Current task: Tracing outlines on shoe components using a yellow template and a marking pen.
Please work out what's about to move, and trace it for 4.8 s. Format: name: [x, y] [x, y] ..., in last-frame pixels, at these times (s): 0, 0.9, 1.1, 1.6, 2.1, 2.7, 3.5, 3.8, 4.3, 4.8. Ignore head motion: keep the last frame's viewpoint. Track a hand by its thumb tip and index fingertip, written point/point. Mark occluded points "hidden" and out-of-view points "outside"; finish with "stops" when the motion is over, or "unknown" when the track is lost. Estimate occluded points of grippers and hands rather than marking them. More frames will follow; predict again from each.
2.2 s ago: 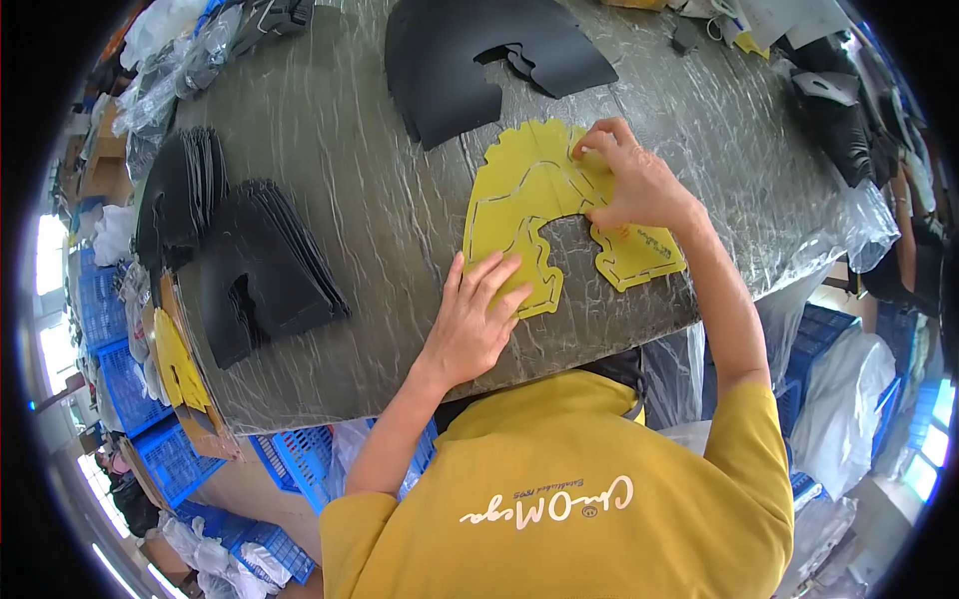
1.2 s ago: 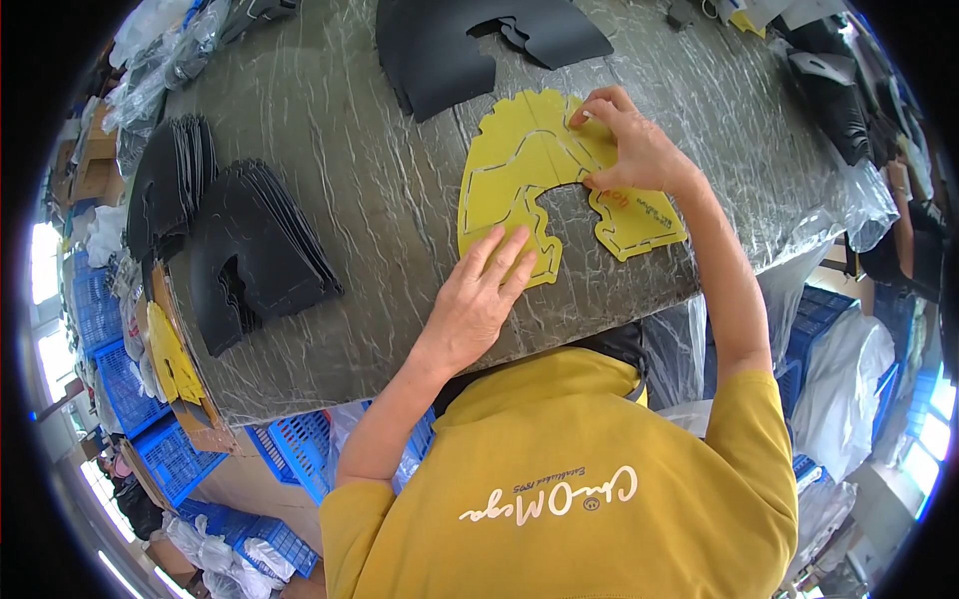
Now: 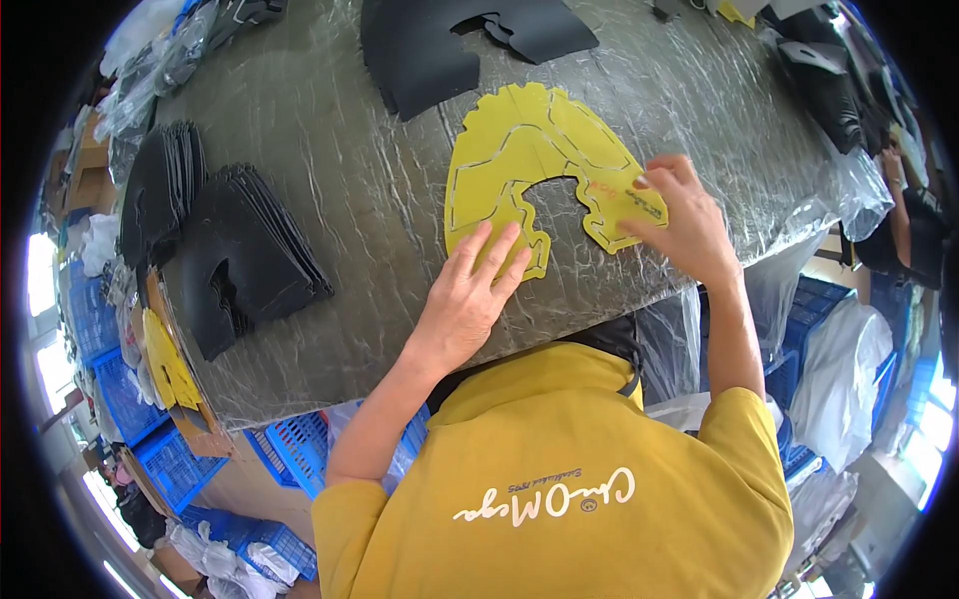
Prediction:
white marking pen: hidden [527, 205] [532, 201] [540, 180] [553, 173] [556, 184] [559, 208] [564, 210] [560, 238] [568, 243]
right hand: [624, 214]/[638, 173] [513, 209]/[515, 208] [522, 200]/[525, 199] [528, 176]/[527, 177] [545, 166]/[545, 166] [542, 183]/[545, 184] [546, 202]/[546, 203] [553, 206]/[553, 207] [549, 233]/[551, 230] [555, 238]/[559, 238]

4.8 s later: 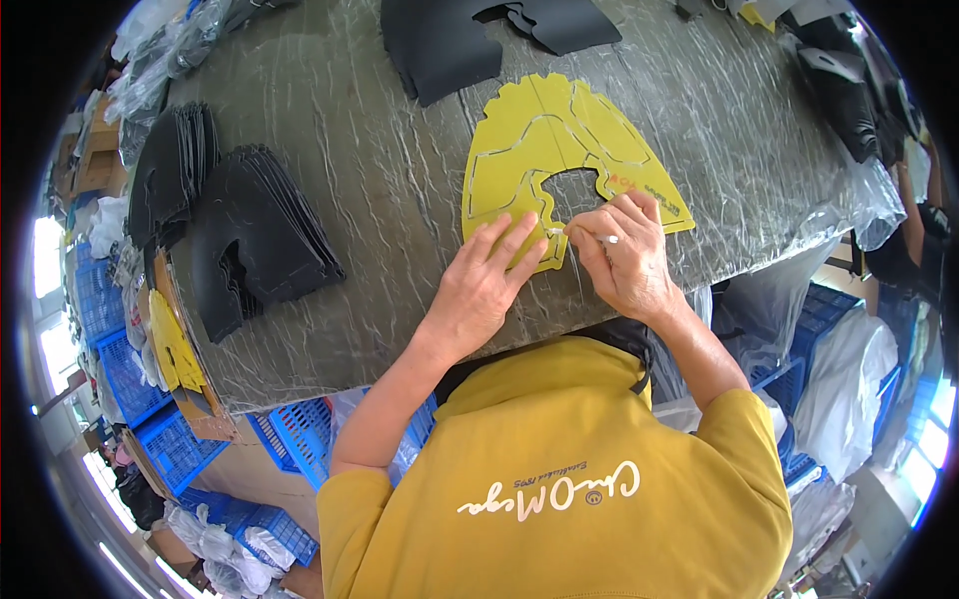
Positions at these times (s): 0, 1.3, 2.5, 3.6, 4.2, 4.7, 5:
white marking pen: [586, 235] [597, 252] [536, 266] [600, 252] [629, 232] [639, 166] [641, 168]
left hand: [500, 273]/[540, 240] [500, 272]/[537, 241] [497, 259]/[530, 238] [488, 256]/[529, 238] [492, 252]/[529, 236] [535, 221]/[543, 212] [560, 219]/[595, 192]
right hand: [572, 230]/[578, 230] [582, 245]/[587, 247] [520, 267]/[519, 265] [586, 250]/[588, 248] [607, 232]/[603, 230] [619, 236]/[629, 185] [621, 241]/[630, 190]

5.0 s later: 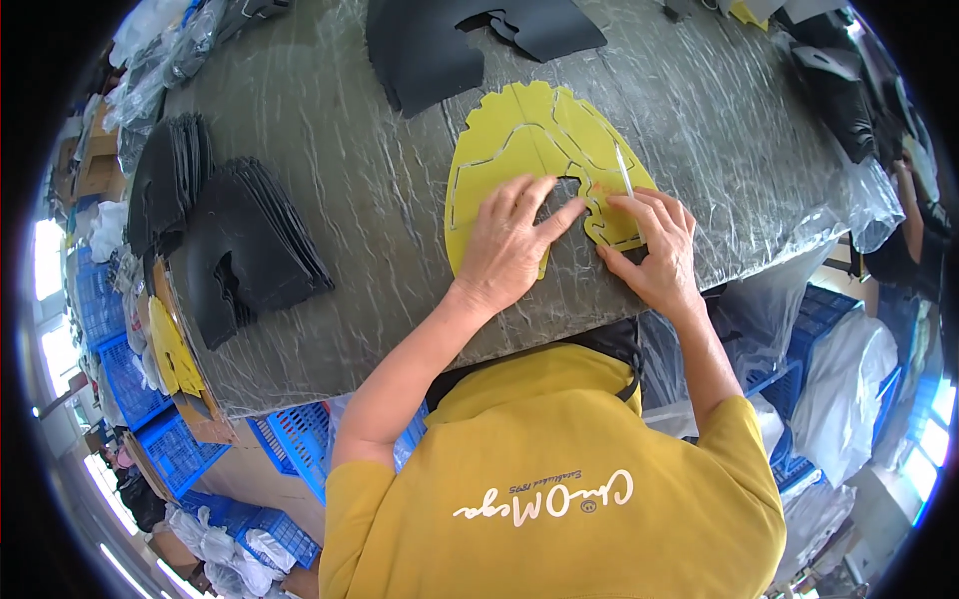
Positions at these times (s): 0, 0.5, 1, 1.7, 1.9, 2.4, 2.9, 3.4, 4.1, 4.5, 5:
white marking pen: [625, 174] [630, 193] [483, 199] [496, 147] [497, 147] [535, 138] [550, 118] [565, 118] [587, 143] [606, 159] [601, 161]
left hand: [543, 227]/[577, 199] [545, 226]/[585, 203] [553, 229]/[567, 192] [562, 235]/[585, 216] [560, 235]/[583, 217] [552, 233]/[577, 214] [547, 233]/[582, 207] [540, 235]/[581, 207] stops
right hand: [606, 247]/[614, 196] [608, 196]/[607, 155] [478, 198]/[477, 202] [489, 140]/[487, 145] [490, 142]/[490, 146] [529, 132]/[530, 137] [546, 112]/[545, 116] [562, 112]/[564, 114] [588, 139]/[588, 139] [604, 153]/[605, 154] [599, 156]/[598, 155]

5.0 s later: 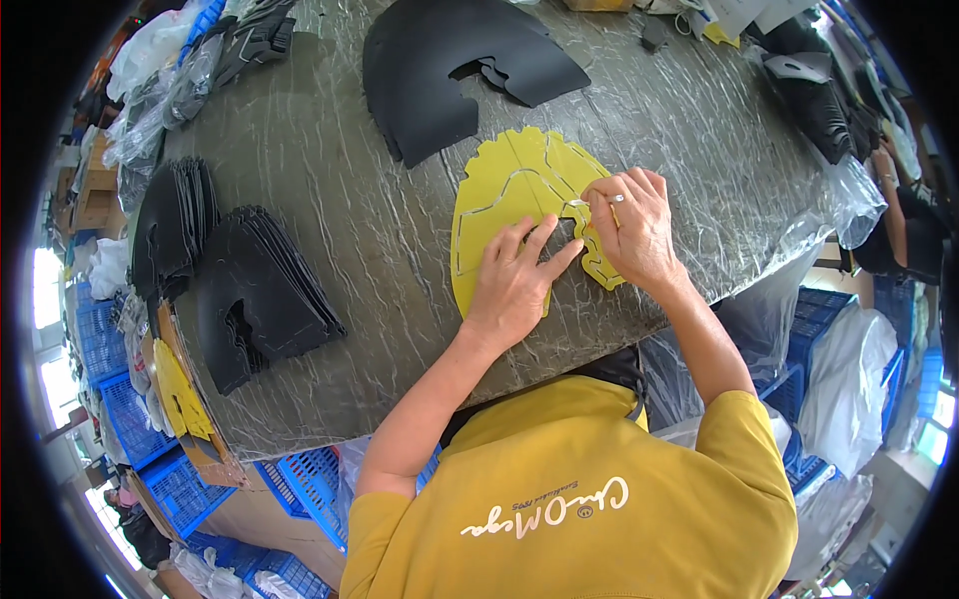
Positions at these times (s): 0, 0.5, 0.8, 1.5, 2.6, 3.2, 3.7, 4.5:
white marking pen: [595, 201] [618, 210] [619, 219] [619, 241] [633, 266] [625, 270] [632, 275] [661, 274]
right hand: [592, 196]/[592, 195] [613, 201]/[612, 206] [617, 211]/[615, 215] [618, 234]/[617, 236] [632, 258]/[631, 263] [625, 261]/[621, 265] [633, 266]/[629, 273] [657, 267]/[654, 269]

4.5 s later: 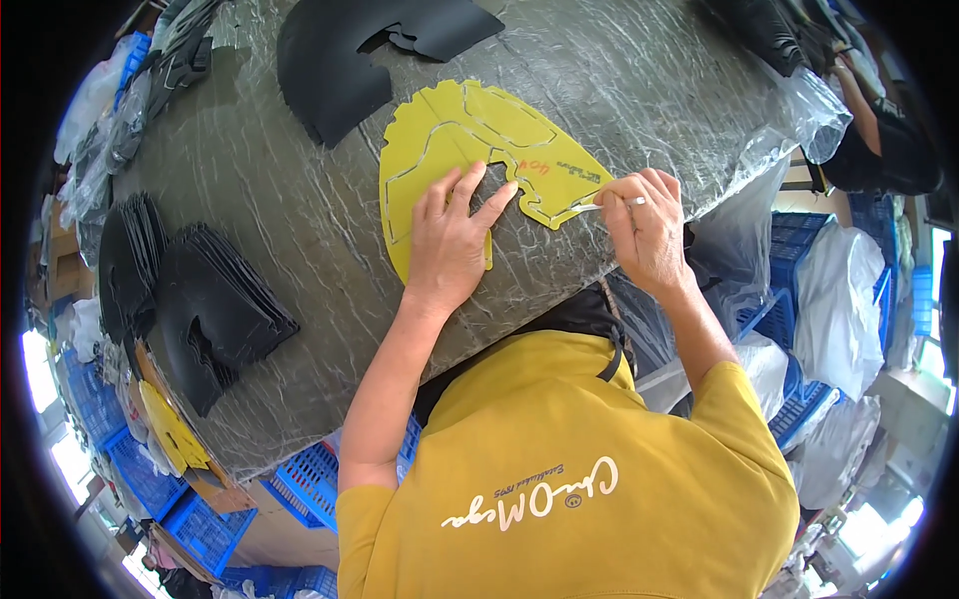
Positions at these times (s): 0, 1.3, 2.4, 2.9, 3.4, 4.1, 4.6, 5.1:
white marking pen: [610, 204] [628, 195] [491, 79] [494, 95] [517, 109] [549, 132] [584, 133] [590, 124]
right hand: [604, 197]/[602, 199] [623, 185]/[618, 190] [490, 73]/[489, 75] [491, 88]/[490, 91] unknown

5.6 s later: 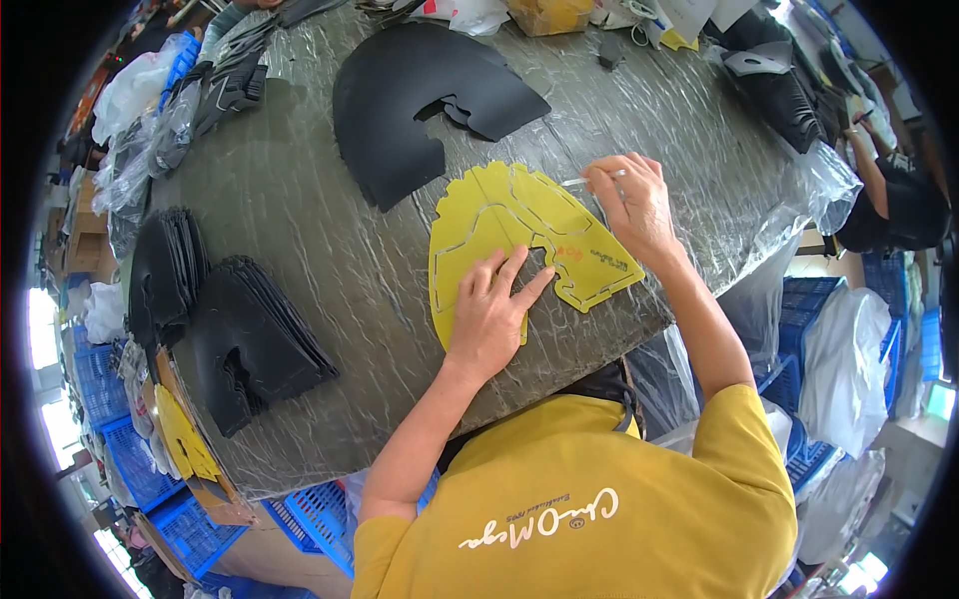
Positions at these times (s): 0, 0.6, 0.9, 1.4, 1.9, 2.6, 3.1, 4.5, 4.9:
yellow shoe template: [517, 223] [517, 223] [517, 223] [517, 223] [514, 223] [669, 50] [613, 64] [618, 75] [535, 160]
white marking pen: [592, 178] [570, 174] [584, 185] [612, 204] [578, 191] [711, 148] hidden hidden hidden
black shoe upper piece: hidden hidden hidden hidden hidden [507, 220] [465, 239] [228, 332] [228, 332]
black shoe upper piece: [420, 70] [420, 70] [420, 70] [420, 70] [420, 70] [420, 70] [420, 70] [410, 81] [440, 218]
left hand: [516, 301]/[547, 271] [518, 301]/[548, 270] [518, 302]/[548, 271] [517, 301]/[548, 271] [519, 298]/[545, 267] [436, 274]/[418, 255] [403, 286]/[377, 248] [405, 165]/[371, 135] [455, 315]/[433, 270]
right hand: [594, 173]/[589, 175] [567, 171]/[565, 171] [584, 177]/[580, 180] [613, 196]/[608, 199] [581, 196]/[581, 193] [693, 123]/[681, 110] [668, 122]/[654, 107] [671, 136]/[660, 131] [614, 160]/[601, 148]

